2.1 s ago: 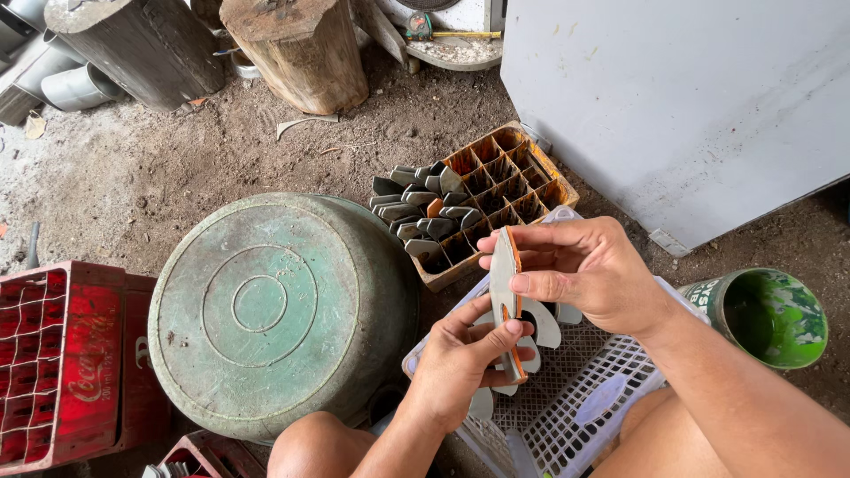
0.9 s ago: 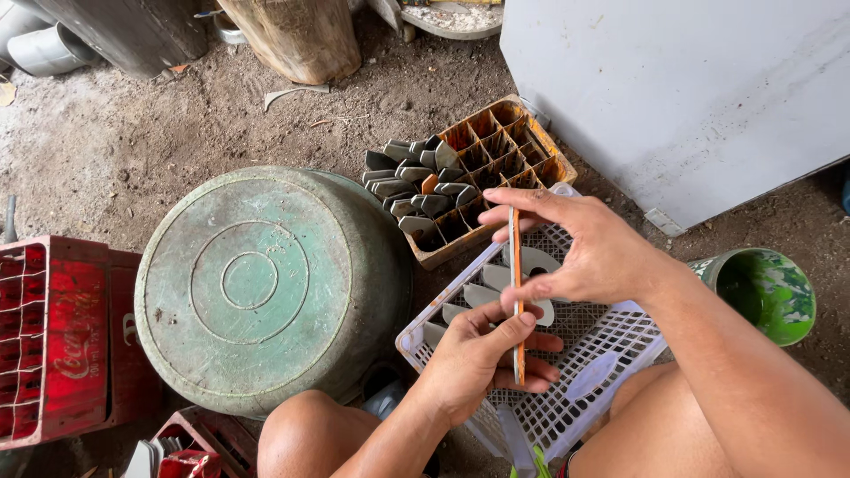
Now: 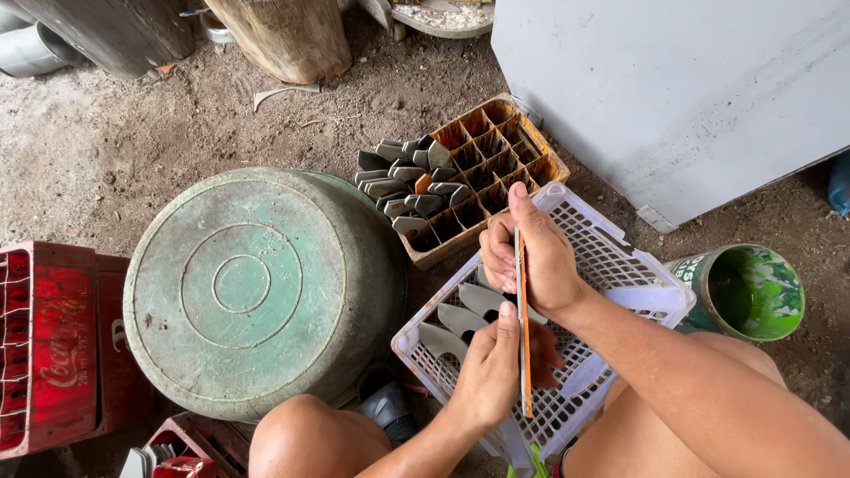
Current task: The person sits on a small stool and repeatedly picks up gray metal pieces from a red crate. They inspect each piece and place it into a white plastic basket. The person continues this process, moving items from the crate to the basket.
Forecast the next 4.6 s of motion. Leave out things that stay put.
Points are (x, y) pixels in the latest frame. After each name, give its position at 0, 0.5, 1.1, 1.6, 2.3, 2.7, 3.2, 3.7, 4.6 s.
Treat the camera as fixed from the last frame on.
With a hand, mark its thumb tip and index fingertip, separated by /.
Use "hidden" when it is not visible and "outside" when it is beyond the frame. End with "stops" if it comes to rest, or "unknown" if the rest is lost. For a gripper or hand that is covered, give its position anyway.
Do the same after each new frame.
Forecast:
gray and orange layered curved piece: (523, 323) (510, 295) (439, 283) (287, 253) (321, 274) (353, 254) (489, 293) (507, 295) (512, 297)
gray curved flat piece: (410, 226) (410, 226) (410, 226) (420, 228) (410, 219) (455, 204) (511, 282) (521, 292) (517, 296)
left hand: (502, 304)/(549, 343) (512, 341)/(492, 362) (445, 332)/(441, 348) (300, 285)/(315, 270) (336, 277)/(343, 251) (364, 268)/(370, 246) (492, 303)/(495, 277) (511, 303)/(510, 275) (516, 313)/(510, 280)
right hand: (525, 188)/(519, 262) (518, 196)/(509, 248) (440, 223)/(439, 234) (428, 222)/(423, 218) (421, 219)/(409, 206) (437, 169)/(433, 150) (515, 270)/(500, 208) (516, 273)/(498, 218) (512, 270)/(496, 218)

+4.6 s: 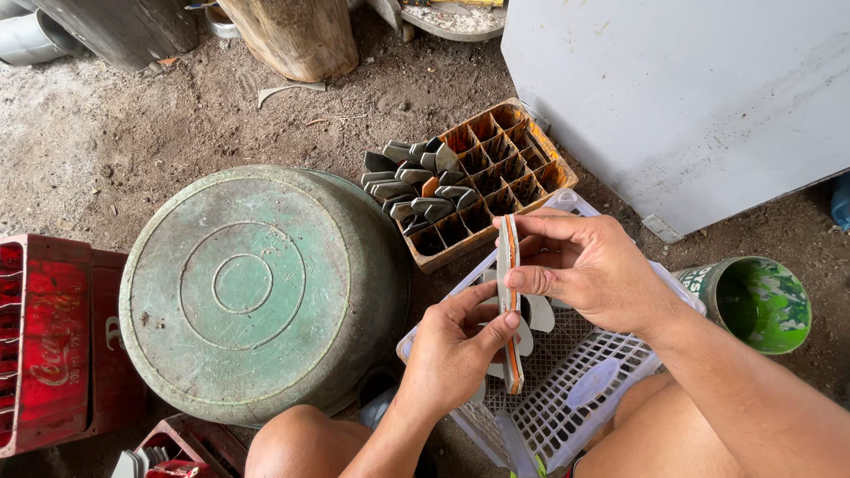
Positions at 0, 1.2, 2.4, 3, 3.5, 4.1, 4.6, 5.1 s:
gray and orange layered curved piece: (510, 303) (516, 327) (519, 318) (510, 311) (500, 311) (510, 305) (531, 316) (519, 290)
gray curved flat piece: (515, 303) (521, 327) (526, 318) (516, 311) (506, 311) (514, 305) (537, 316) hidden
left hand: (514, 319)/(507, 286) (522, 327)/(526, 322) (520, 334)/(521, 310) (514, 319)/(512, 302) (508, 314)/(510, 309) (523, 336)/(525, 315) (488, 304)/(530, 350) (488, 284)/(521, 332)
right hand: (512, 277)/(496, 224) (512, 319)/(486, 223) (530, 276)/(491, 243) (501, 277)/(483, 254) (496, 288)/(478, 215) (500, 319)/(478, 219) (558, 175)/(539, 256) (547, 153)/(516, 226)

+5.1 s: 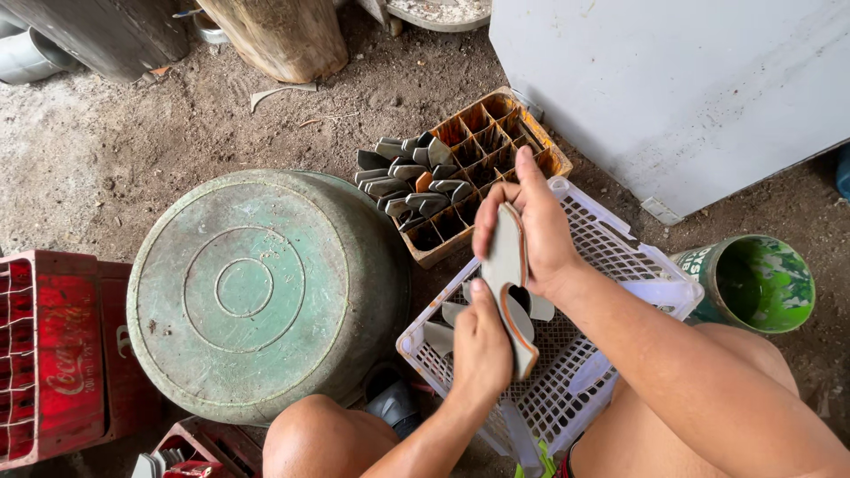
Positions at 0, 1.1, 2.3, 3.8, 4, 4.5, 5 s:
gray and orange layered curved piece: (507, 285) (521, 263) (448, 218) (535, 262) stops
white plastic basket: (551, 323) (551, 323) (551, 323) (551, 323) (543, 308) (539, 303) (526, 311)
left hand: (478, 281)/(514, 327) (523, 304)/(516, 307) (462, 273)/(441, 238) (476, 400)/(453, 340) (476, 400)/(454, 338) (476, 403)/(451, 343) (485, 414)/(458, 345)
right hand: (528, 148)/(500, 222) (551, 133)/(530, 217) (457, 254)/(478, 233) (542, 267)/(544, 247) (542, 267)/(543, 246) (545, 266)/(545, 252) (542, 261)/(548, 260)

